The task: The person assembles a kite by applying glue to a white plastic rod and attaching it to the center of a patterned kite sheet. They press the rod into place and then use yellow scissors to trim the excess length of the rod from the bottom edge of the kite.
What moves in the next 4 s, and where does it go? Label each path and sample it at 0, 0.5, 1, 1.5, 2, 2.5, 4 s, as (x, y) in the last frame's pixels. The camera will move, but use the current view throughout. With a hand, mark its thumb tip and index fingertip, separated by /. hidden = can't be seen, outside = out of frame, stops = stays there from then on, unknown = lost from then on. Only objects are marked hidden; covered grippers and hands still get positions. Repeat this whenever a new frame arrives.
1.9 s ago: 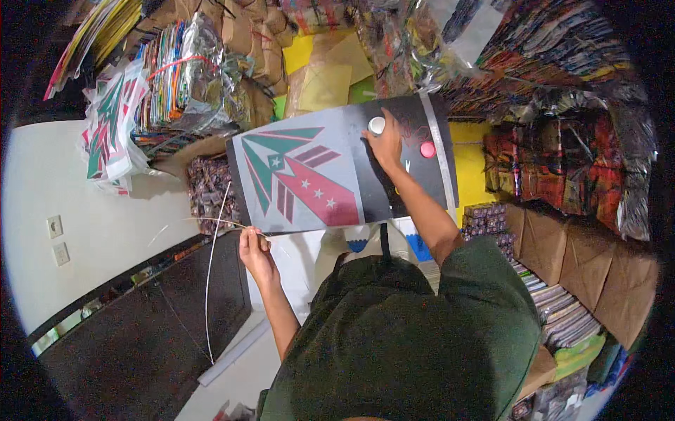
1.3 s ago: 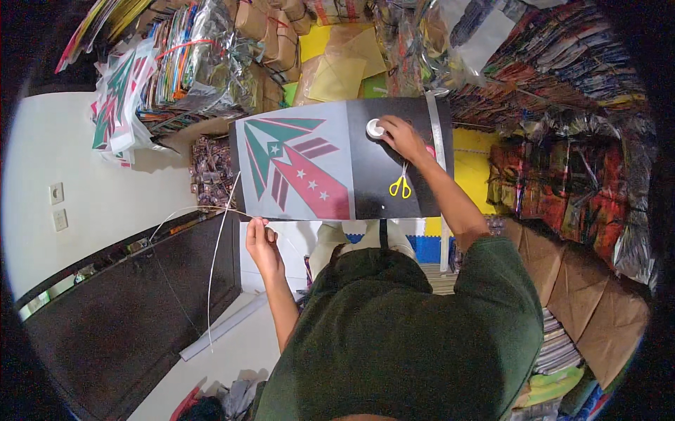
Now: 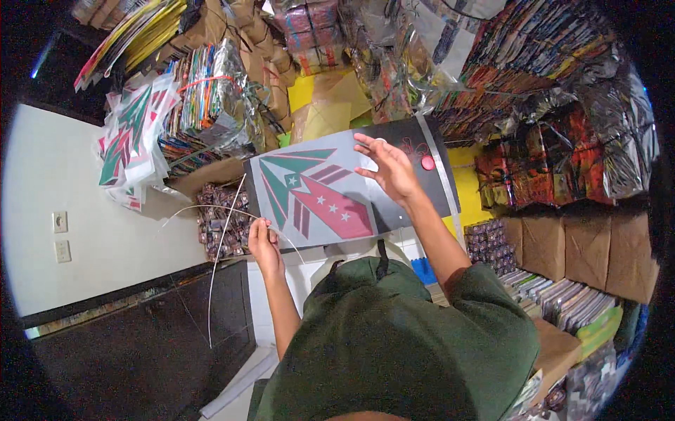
crossed white rod kite frame: (245, 213) (232, 203) (232, 198) (233, 197) (249, 187) (279, 178) (235, 194)
left hand: (260, 222)/(263, 219) (245, 214)/(250, 212) (242, 210)/(247, 207) (245, 210)/(249, 209) (262, 197)/(266, 195) (296, 188)/(300, 187) (249, 203)/(253, 201)
right hand: (380, 144)/(362, 140) (335, 192)/(319, 182) (333, 210)/(325, 222) (328, 218)/(316, 217) (374, 188)/(366, 198) (427, 149)/(419, 158) (373, 158)/(369, 162)

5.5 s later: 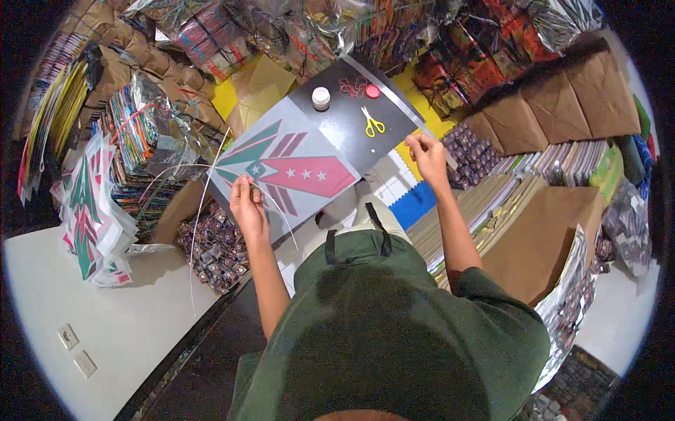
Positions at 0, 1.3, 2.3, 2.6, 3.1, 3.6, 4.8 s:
crossed white rod kite frame: (229, 173) (245, 158) (190, 197) (191, 177) (200, 167) (221, 131) (268, 111)
left hand: (241, 180)/(246, 177) (262, 164)/(265, 160) (210, 204)/(216, 199) (209, 189)/(214, 183) (214, 178)/(218, 171) (231, 141)/(238, 137) (278, 116)/(282, 114)
right hand: (409, 136)/(408, 147) (409, 151)/(409, 153) (401, 101)/(400, 96) (391, 125)/(383, 131) (413, 129)/(387, 118) (449, 97)/(434, 93) (478, 38)/(480, 45)

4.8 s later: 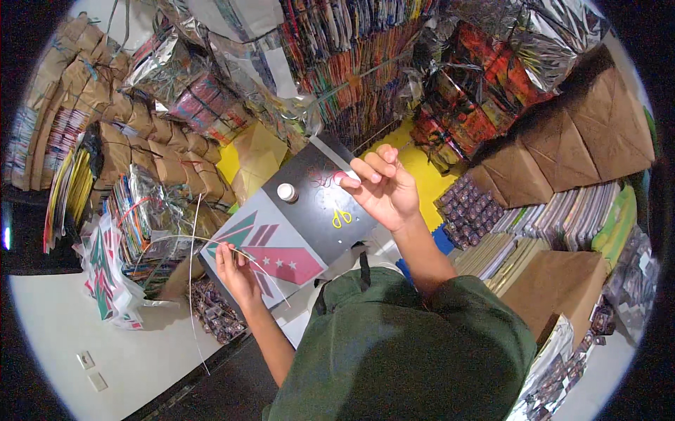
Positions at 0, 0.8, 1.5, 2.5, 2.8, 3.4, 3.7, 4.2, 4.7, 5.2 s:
crossed white rod kite frame: (213, 242) (205, 252) (174, 272) (170, 270) (169, 264) (169, 242) (175, 241) (175, 254) (162, 277) (153, 292)
left hand: (221, 247)/(225, 242) (215, 260)/(218, 256) (186, 280)/(190, 275) (183, 283)/(186, 276) (180, 273)/(185, 268) (183, 252)/(187, 246) (190, 251)/(195, 245) (188, 261)/(193, 255) (171, 284)/(174, 277) (161, 299)/(164, 292)
right hand: (394, 149)/(393, 162) (387, 205)/(381, 208) (357, 238)/(356, 238) (365, 278)/(364, 261) (251, 299)/(230, 289) (247, 263)/(217, 276) (252, 259)/(227, 276) (258, 265)/(232, 282) (237, 297)/(214, 311) (220, 316)/(194, 328)

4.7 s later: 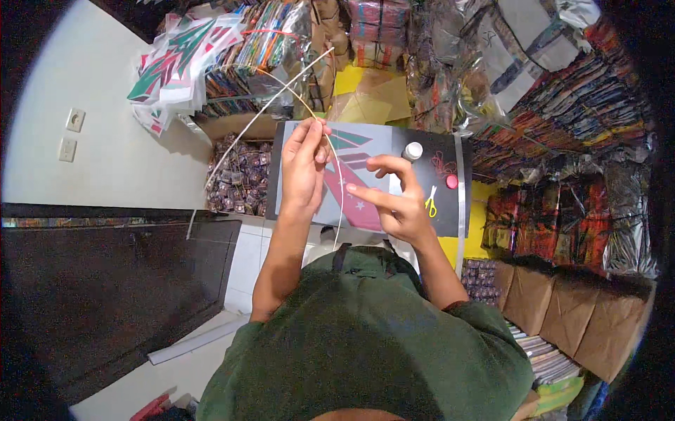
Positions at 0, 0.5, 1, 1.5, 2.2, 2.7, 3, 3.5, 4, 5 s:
crossed white rod kite frame: (309, 108) (268, 111) (280, 124) (279, 126) (386, 152) (424, 161) (408, 141) (356, 116) (265, 119) (293, 139)
left hand: (312, 124)/(323, 122) (272, 124)/(282, 122) (280, 141)/(290, 143) (281, 147)/(291, 148) (383, 164)/(391, 168) (417, 173)/(423, 176) (379, 153)/(387, 155) (318, 142)/(315, 132) (243, 126)/(239, 122) (255, 121)/(253, 121)
right hand: (373, 199)/(352, 192) (333, 199)/(302, 186) (314, 193)/(281, 177) (325, 189)/(309, 178) (391, 155)/(404, 147) (421, 142)/(437, 137) (422, 133)/(438, 128) (355, 83)/(355, 77) (267, 100)/(260, 91) (380, 210)/(385, 206)

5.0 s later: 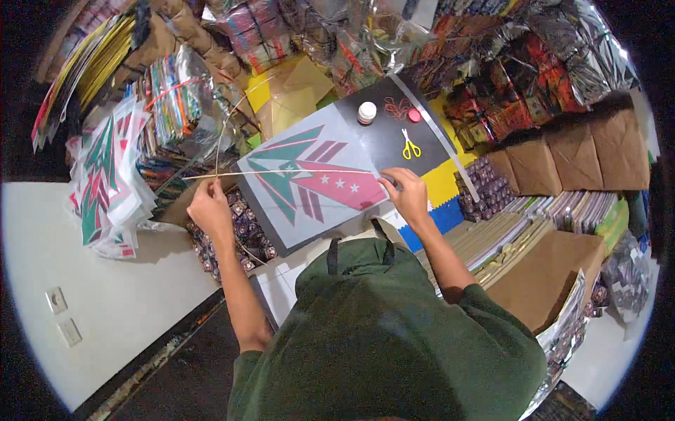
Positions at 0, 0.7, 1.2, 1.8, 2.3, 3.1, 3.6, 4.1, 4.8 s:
crossed white rod kite frame: (264, 172) (302, 157) (313, 161) (318, 157) (308, 163) (300, 175) stops
left hand: (216, 180)/(214, 182) (246, 169)/(240, 172) (254, 177)/(248, 180) (260, 174)/(253, 177) (257, 177)/(253, 179) (269, 169)/(268, 171) (274, 170)/(273, 171) stops
right hand: (383, 181)/(385, 174) (407, 160)/(408, 156) (417, 154)/(418, 149) (422, 152)/(422, 147) (412, 159)/(412, 154) (380, 193)/(382, 190) stops

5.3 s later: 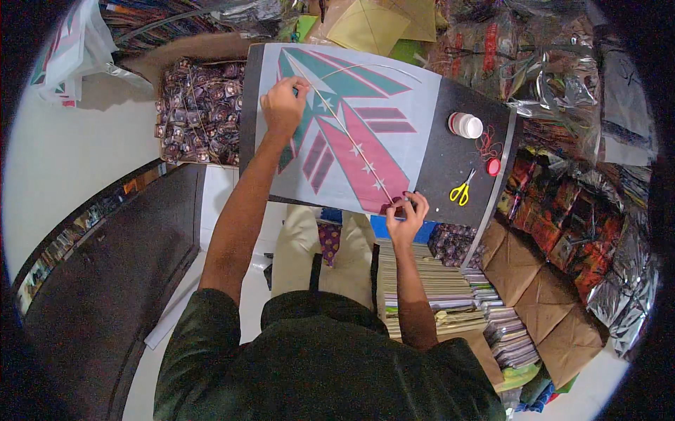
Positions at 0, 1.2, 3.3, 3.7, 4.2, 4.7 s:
crossed white rod kite frame: (332, 114) (332, 114) (333, 114) (332, 113) (332, 111) (318, 94)
left hand: (307, 87)/(304, 85) (308, 87)/(307, 82) (304, 73)/(293, 59) (308, 74)/(287, 48) (310, 75)/(260, 44) (311, 74)/(255, 41)
right hand: (397, 206)/(399, 207) (395, 205)/(398, 206) (395, 207)/(399, 206) (394, 207)/(398, 206) (418, 195)/(427, 188) (315, 96)/(316, 85)

